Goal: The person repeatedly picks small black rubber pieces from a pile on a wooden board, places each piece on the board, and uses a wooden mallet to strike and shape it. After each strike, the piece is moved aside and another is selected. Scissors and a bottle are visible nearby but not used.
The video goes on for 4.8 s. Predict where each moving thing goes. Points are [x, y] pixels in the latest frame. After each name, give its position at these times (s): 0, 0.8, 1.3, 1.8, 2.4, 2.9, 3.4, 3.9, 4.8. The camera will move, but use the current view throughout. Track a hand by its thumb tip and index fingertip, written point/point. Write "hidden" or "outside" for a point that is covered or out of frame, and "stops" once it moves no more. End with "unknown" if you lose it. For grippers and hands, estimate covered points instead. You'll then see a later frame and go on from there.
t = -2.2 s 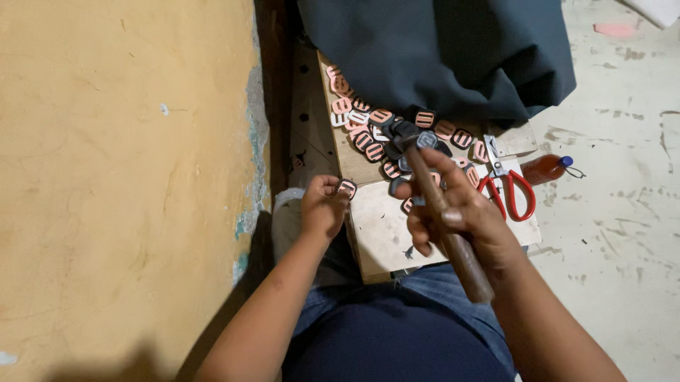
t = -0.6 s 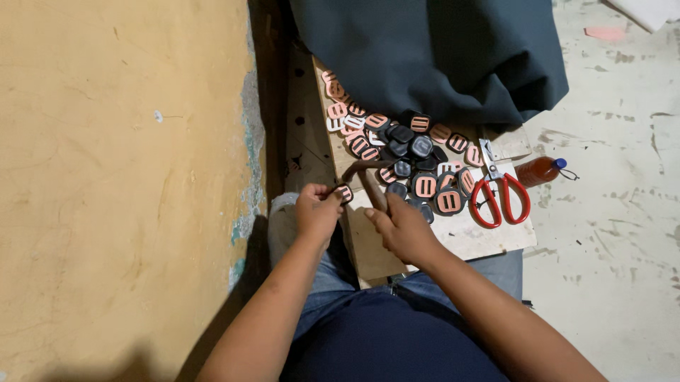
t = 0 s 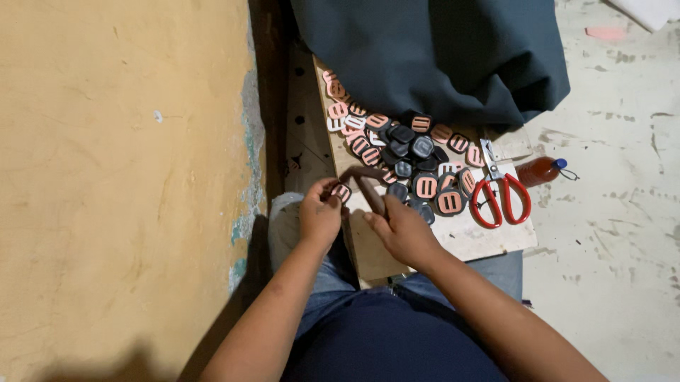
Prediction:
wooden-handled hammer: [379, 207] [381, 206] [378, 209] [381, 215] [394, 224] [390, 227] stops
black-covered pink buckle: [341, 193] [341, 194] [339, 194] [339, 196] [352, 196] [382, 216] [390, 217] [381, 220] [408, 134]
left hand: [338, 192]/[338, 182] [340, 192]/[334, 190] [339, 190]/[335, 183] [337, 191]/[331, 192] [347, 197]/[336, 193] [378, 226]/[368, 198] [367, 200]/[377, 199] [379, 218]/[373, 202] [424, 142]/[416, 129]
right hand: [367, 215]/[382, 213] [366, 213]/[382, 214] [364, 215]/[379, 216] [365, 221]/[382, 225] [381, 232]/[383, 231] [377, 235]/[377, 224] [376, 235]/[376, 228] [375, 237]/[375, 224] [375, 240]/[375, 228]

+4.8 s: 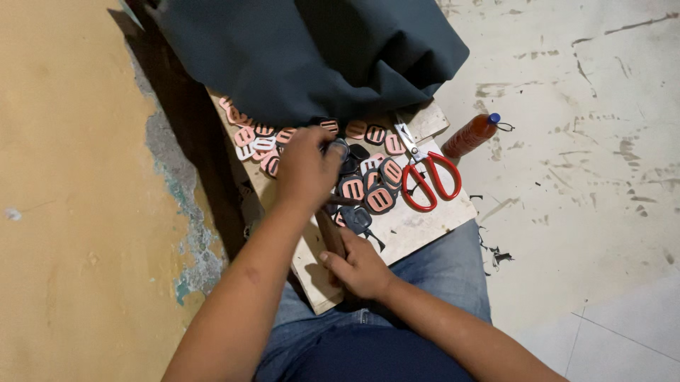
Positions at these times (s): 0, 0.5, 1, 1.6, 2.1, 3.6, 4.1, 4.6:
wooden-handled hammer: [334, 240] [327, 240] [326, 243] [327, 233] [355, 258] [262, 170] [262, 170] [267, 165]
black-covered pink buckle: [379, 198] hidden hidden hidden [285, 194] [285, 206] stops
left hand: [340, 145]/[329, 134] [376, 195]/[377, 192] [375, 192]/[379, 191] [390, 190]/[393, 183] [284, 189]/[283, 181] [275, 203]/[272, 199] stops
right hand: [324, 257]/[323, 242] [321, 265]/[316, 248] [318, 265]/[316, 243] [323, 266]/[322, 248] [369, 275]/[346, 241] [287, 199]/[293, 184] stops

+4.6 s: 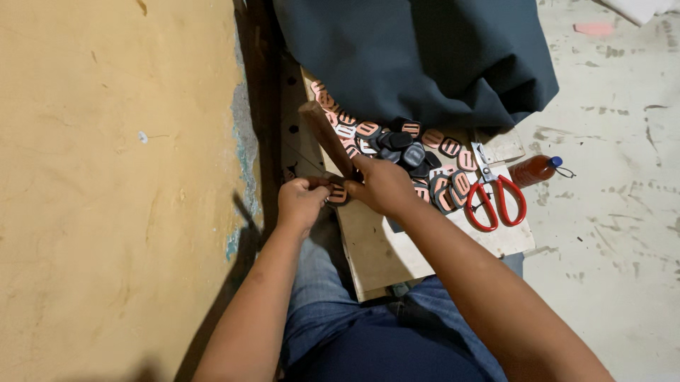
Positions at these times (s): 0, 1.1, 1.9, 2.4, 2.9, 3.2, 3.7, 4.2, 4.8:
right hand: [348, 187]/[355, 173] [348, 187]/[355, 174] [356, 192]/[359, 177] [355, 193]/[363, 179] [354, 193]/[360, 178] [359, 195]/[363, 177] [358, 196]/[362, 179] [356, 194]/[361, 180] [359, 198]/[365, 183]

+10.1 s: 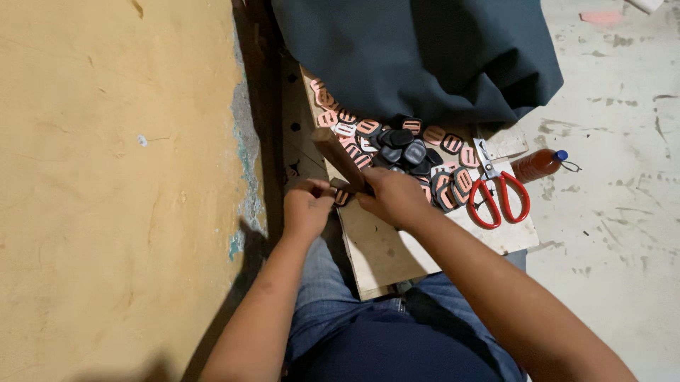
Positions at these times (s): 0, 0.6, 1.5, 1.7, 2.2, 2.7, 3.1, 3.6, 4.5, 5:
wooden-handled hammer: [344, 164] [338, 164] [327, 159] [325, 163] [404, 164] [451, 267] [391, 260] [385, 216] [378, 196] [373, 210]
left hand: [333, 189]/[331, 188] [330, 194]/[329, 191] [339, 196]/[332, 195] [336, 199]/[333, 198] [337, 201]/[330, 187] [339, 206]/[336, 199] [333, 205]/[331, 197] stops
right hand: [360, 199]/[366, 185] [358, 197]/[364, 186] [353, 191]/[358, 176] [354, 191]/[355, 177] [383, 204]/[388, 188] [422, 255]/[415, 220] [410, 284]/[380, 217] [372, 216]/[374, 199] [361, 198]/[370, 191] [355, 211]/[366, 206]

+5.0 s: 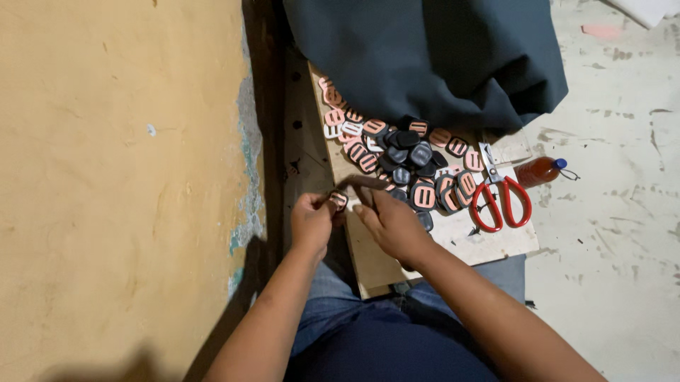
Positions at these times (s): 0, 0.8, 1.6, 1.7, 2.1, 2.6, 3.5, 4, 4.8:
wooden-handled hammer: [376, 210] [377, 214] [401, 244] [402, 248] [397, 249] [395, 245] [454, 265] [462, 278] [444, 271]
black-covered pink buckle: [337, 201] [336, 199] [339, 203] [345, 205] [370, 226] [370, 230] [374, 240] [384, 250] [389, 213]
left hand: [336, 198]/[331, 199] [332, 196]/[326, 197] [335, 206]/[329, 205] [338, 207]/[333, 204] [368, 239]/[358, 218] [369, 236]/[360, 213] [381, 242]/[372, 223] [394, 254]/[388, 223] [391, 216]/[383, 208]
right hand: [358, 210]/[368, 205] [356, 207]/[366, 206] [381, 233]/[385, 247] [383, 240]/[385, 246] [379, 240]/[379, 238] [380, 237]/[379, 234] [455, 231]/[439, 241] [449, 244]/[435, 255] [451, 238]/[435, 241]

